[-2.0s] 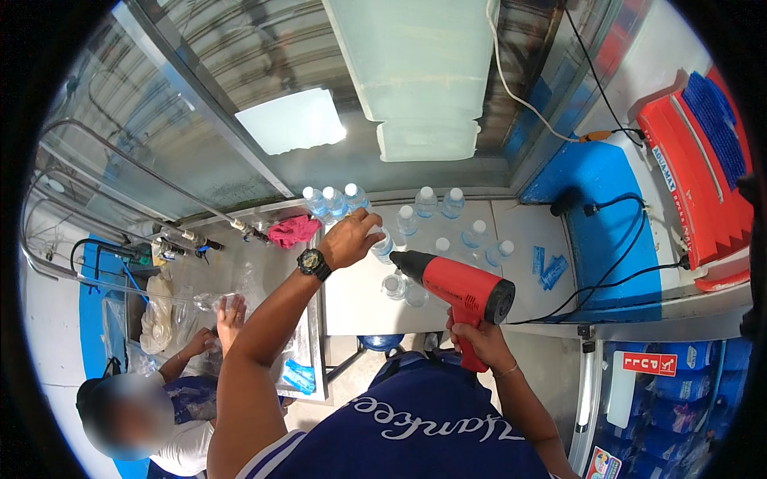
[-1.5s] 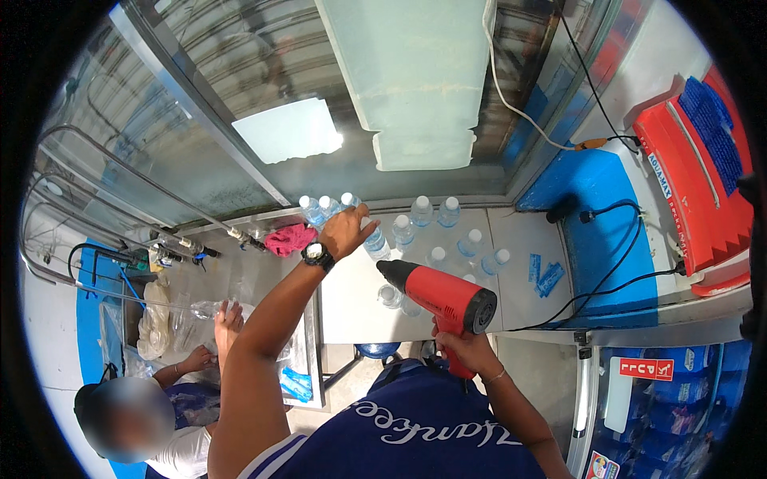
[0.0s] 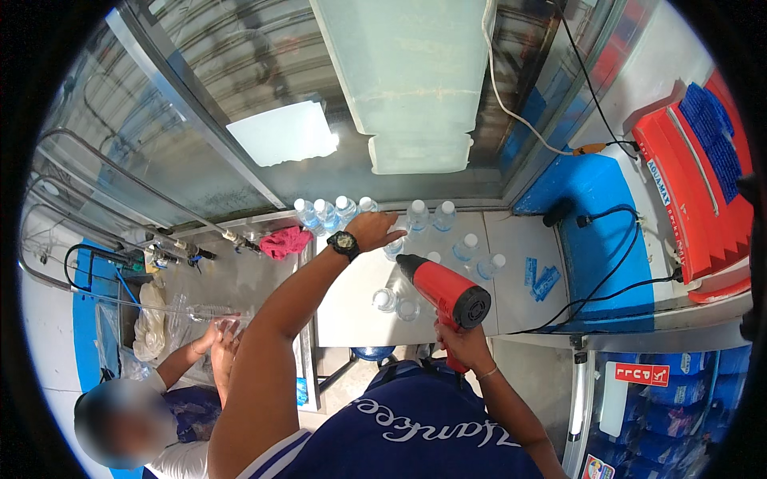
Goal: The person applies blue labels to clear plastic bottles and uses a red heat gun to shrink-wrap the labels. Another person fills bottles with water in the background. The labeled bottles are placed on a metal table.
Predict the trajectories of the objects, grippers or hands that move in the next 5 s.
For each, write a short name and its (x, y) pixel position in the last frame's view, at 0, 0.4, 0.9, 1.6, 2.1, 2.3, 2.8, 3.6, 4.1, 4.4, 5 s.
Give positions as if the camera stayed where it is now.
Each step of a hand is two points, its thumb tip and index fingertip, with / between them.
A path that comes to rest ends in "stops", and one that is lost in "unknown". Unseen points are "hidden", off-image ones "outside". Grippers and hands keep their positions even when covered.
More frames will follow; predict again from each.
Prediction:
red heat gun: (446, 291) (446, 290) (447, 297) (455, 295) (429, 293) (415, 293) (408, 299) (475, 332) (424, 335) stops
blue-labeled water bottle: (394, 245) (392, 244) (395, 217) (392, 205) stops
blue-labeled water bottle: (417, 214) (417, 214) (417, 214) (412, 227) (363, 257) (352, 257) (329, 249) (304, 236) stops
blue-labeled water bottle: (385, 301) (385, 301) (385, 301) (385, 301) (385, 301) (385, 301) (385, 301) (386, 302) (353, 297) (353, 292) (342, 268)
left hand: (403, 235)/(388, 225) (386, 243)/(394, 231) (394, 212)/(393, 198) (400, 224)/(414, 219) (355, 250)/(364, 240) (353, 249)/(349, 235) (324, 232)/(312, 224) (381, 310)/(389, 295) (344, 301)/(353, 293) (353, 294)/(349, 283) (341, 260)/(332, 243)
right hand: (437, 327)/(438, 322) (436, 327)/(437, 321) (440, 333)/(441, 328) (445, 333)/(446, 330) (424, 330)/(424, 326) (411, 331)/(413, 325) (405, 336)/(406, 329) (464, 378)/(463, 362) (421, 371)/(423, 363) (418, 365)/(420, 359) (421, 372)/(422, 360)

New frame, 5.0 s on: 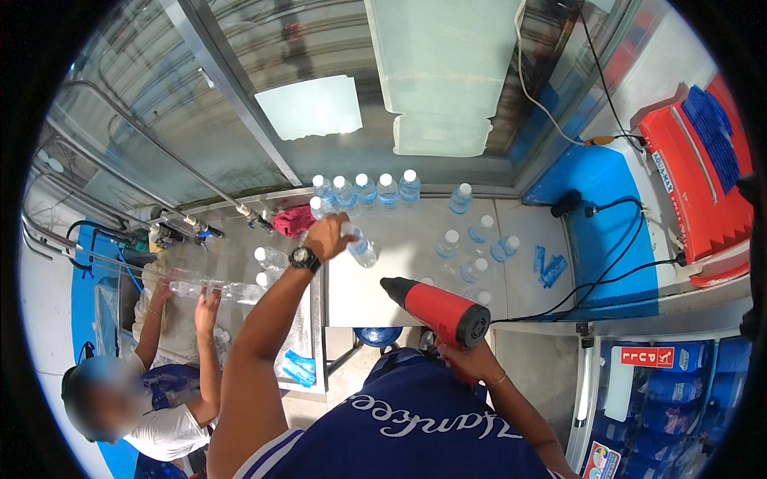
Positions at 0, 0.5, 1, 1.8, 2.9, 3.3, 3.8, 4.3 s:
red heat gun: (440, 311) (517, 323) (479, 328) (456, 319) (473, 316) (461, 313) (460, 319) (475, 347)
blue-labeled water bottle: (447, 244) (447, 244) (447, 244) (447, 244) (428, 256) (416, 254) (390, 218) (388, 211)
blue-labeled water bottle: (358, 245) (344, 210) stops
blue-labeled water bottle: (422, 288) (422, 288) (405, 281) (387, 264) (365, 209) stops
left hand: (356, 239)/(347, 222) (409, 273)/(410, 244) (396, 288)/(405, 280) (383, 263)/(384, 248) (421, 255)/(430, 247) (421, 255)/(414, 240) (393, 216)/(392, 203) (463, 276)/(484, 262)
right hand: (438, 349)/(438, 338) (497, 365)/(498, 351) (475, 363)/(473, 350) (454, 352)/(454, 345) (462, 349)/(468, 331) (456, 346)/(457, 338) (451, 355)/(457, 333) (472, 382)/(475, 356)

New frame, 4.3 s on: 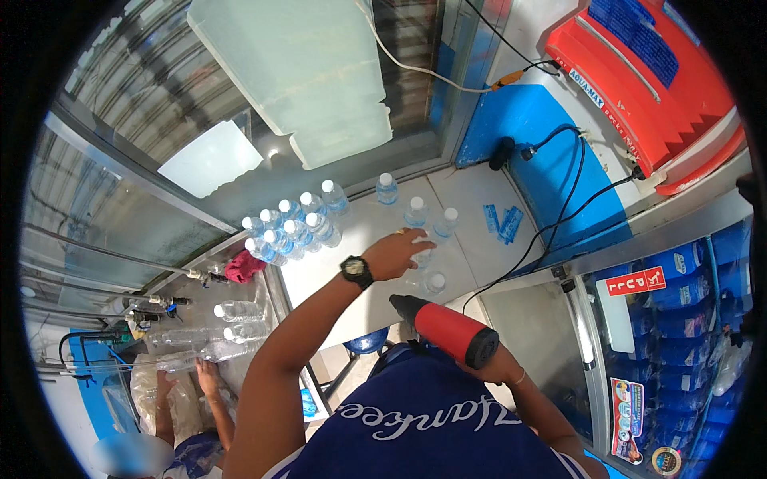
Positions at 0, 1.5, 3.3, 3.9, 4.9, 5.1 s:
red heat gun: (448, 331) (423, 316) (409, 312) (427, 312) (470, 292) (458, 293)
blue-labeled water bottle: (415, 212) (415, 212) (415, 212) (415, 212) (396, 249) (384, 261)
blue-labeled water bottle: (421, 253) (359, 271) (340, 214) stops
blue-labeled water bottle: (433, 283) (433, 283) (331, 295) (274, 269) (267, 269) (267, 269)
left hand: (414, 264)/(429, 243) (362, 272)/(361, 253) (335, 285)/(320, 280) (273, 256)/(250, 254) (392, 249)/(400, 241) (382, 257)/(384, 249)
right hand: (457, 365)/(452, 339) (426, 351)/(427, 325) (421, 344)/(414, 332) (434, 344)/(434, 336) (467, 326)/(465, 312) (457, 328)/(454, 316)

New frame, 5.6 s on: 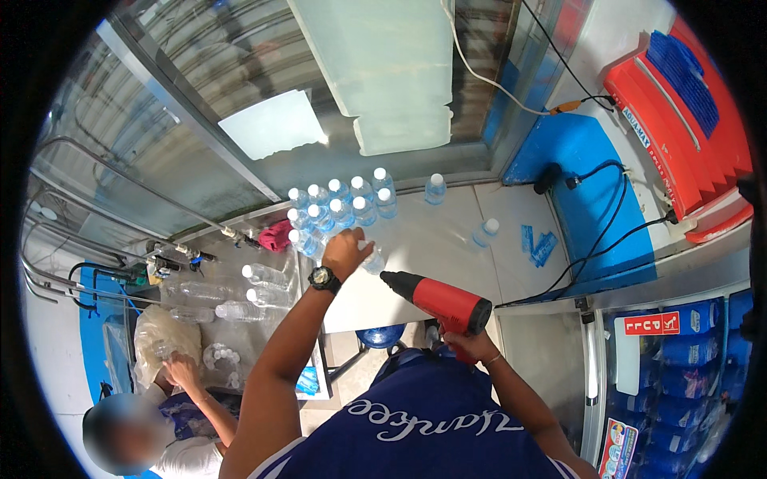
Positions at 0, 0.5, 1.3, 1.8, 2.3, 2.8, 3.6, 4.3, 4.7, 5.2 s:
red heat gun: (443, 303) (469, 307) (491, 288) (475, 290) (476, 294) (518, 314) (498, 305) (470, 293) (473, 274) (483, 260)
blue-labeled water bottle: (435, 189) (435, 189) (422, 241) (414, 245) (359, 235) (345, 237) stops
blue-labeled water bottle: (370, 257) (338, 240) (324, 241) stops
blue-labeled water bottle: (485, 234) (485, 234) (485, 234) (485, 234) (485, 234) (485, 234) (431, 249) (378, 231) stops
left hand: (371, 245)/(360, 239) (355, 225)/(333, 204) (414, 237)/(425, 231) (421, 242)/(406, 230) (361, 232)/(345, 221) (454, 230)/(450, 203) (437, 249)/(428, 234) (387, 226)/(362, 215) (278, 285)/(243, 279) (288, 296)/(274, 295)
right hand: (444, 337)/(441, 323) (463, 340)/(463, 332) (479, 323)/(479, 309) (470, 327)/(468, 313) (472, 330)/(469, 317) (504, 348)/(505, 334) (489, 341)/(487, 328) (471, 327)/(467, 316) (478, 299)/(485, 281) (491, 286)/(500, 263)

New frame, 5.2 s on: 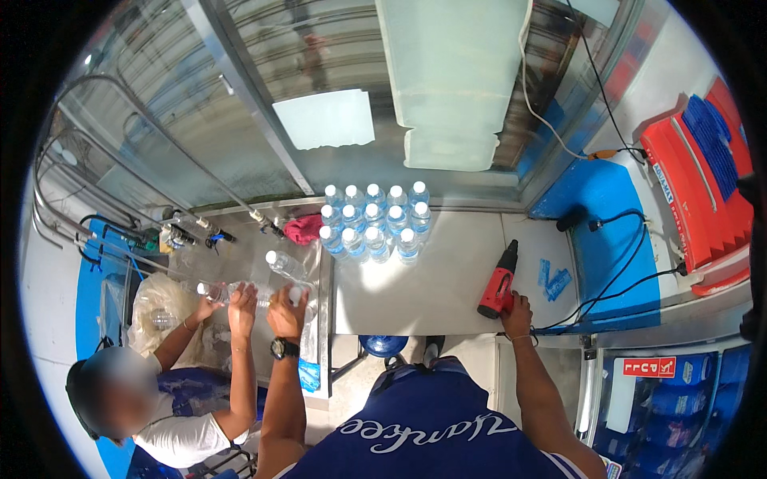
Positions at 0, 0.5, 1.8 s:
clear unlabeled water bottle: (295, 295) (425, 299) (436, 284)
clear unlabeled water bottle: (291, 314) (402, 307) (397, 300)
left hand: (306, 290)/(292, 286) (429, 308)/(421, 290) (293, 268)/(285, 256)
right hand: (502, 313)/(514, 291) (428, 317)/(435, 286) (498, 323)/(504, 315)

